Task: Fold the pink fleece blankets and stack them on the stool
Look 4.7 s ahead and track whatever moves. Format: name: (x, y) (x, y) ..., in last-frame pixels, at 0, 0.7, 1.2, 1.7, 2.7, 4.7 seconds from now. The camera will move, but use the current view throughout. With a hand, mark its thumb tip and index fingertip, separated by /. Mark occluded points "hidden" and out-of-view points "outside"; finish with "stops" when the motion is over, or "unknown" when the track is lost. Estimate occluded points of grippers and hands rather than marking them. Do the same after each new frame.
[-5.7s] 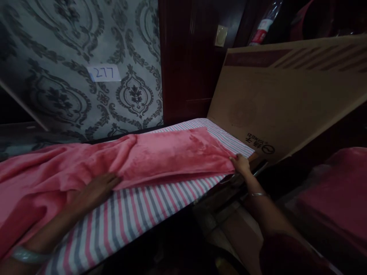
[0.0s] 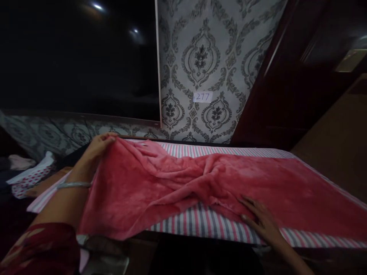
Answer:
pink fleece blanket: (206, 187) (202, 180) (222, 170) (240, 182) (222, 189) (222, 195)
left hand: (112, 135)/(113, 133) (15, 46)/(34, 32) outside (122, 111)/(120, 115) (148, 154)/(147, 156) (120, 192)/(112, 199)
right hand: (241, 213)/(236, 200) (211, 163)/(210, 148) (264, 141)/(255, 138) (274, 136)/(272, 137) unknown

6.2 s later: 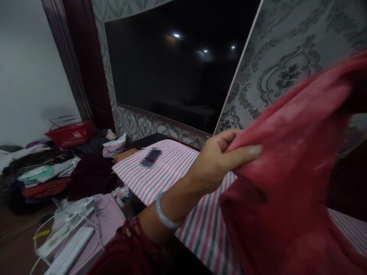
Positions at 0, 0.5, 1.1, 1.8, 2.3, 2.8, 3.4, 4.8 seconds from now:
pink fleece blanket: (292, 199) (242, 180) (197, 187) (215, 191) (219, 192) (223, 194) (222, 199) (220, 200)
left hand: (260, 148)/(250, 142) (176, 138)/(175, 138) (153, 164)/(154, 162) (161, 168)/(162, 164) (152, 167)/(146, 156) (144, 162)/(138, 152) (159, 167)/(154, 163) (144, 163)/(141, 160)

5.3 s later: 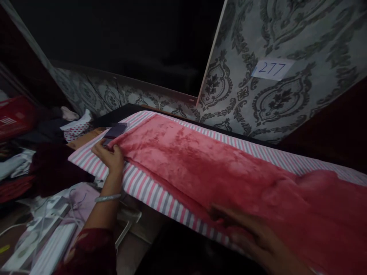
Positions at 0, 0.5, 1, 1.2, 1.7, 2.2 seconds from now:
pink fleece blanket: (237, 183) (283, 204) (281, 206) (268, 199) (230, 179) (229, 177)
right hand: (230, 233)/(215, 210) outside (254, 229)/(239, 221) (250, 238)/(240, 230) outside outside

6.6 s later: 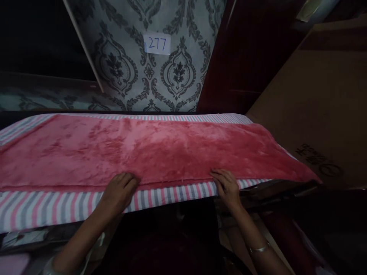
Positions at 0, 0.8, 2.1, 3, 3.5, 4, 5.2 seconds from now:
pink fleece blanket: (155, 151) (160, 153) (160, 153) (160, 153) (160, 156) (160, 154) (162, 157)
left hand: (133, 183)/(139, 183) (118, 133)/(120, 134) (129, 131)/(129, 122) (137, 179)/(142, 172) (133, 184)/(140, 182) (129, 198)/(134, 192) (71, 193)/(74, 184)
right hand: (215, 177)/(209, 174) (206, 140)/(203, 136) (198, 135)/(198, 126) (182, 180)/(177, 170) (186, 181)/(180, 181) (152, 189)/(142, 176) (138, 184)/(130, 173)

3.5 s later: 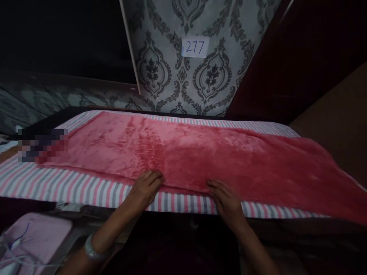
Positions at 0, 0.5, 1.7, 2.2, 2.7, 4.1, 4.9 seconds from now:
pink fleece blanket: (186, 159) (188, 157) (189, 161) (173, 155) (169, 152) (207, 160) (228, 164)
left hand: (159, 182)/(165, 181) (154, 195)/(160, 190) (109, 179)/(111, 172) (76, 177)/(77, 179) (39, 173)/(37, 170) (51, 112)/(46, 106) (174, 173)/(186, 162)
right hand: (212, 191)/(205, 189) (175, 191)/(168, 176) (163, 183)/(157, 170) (149, 198)/(142, 181) (150, 198)/(141, 182) (151, 177)/(152, 158) (194, 129)/(202, 115)

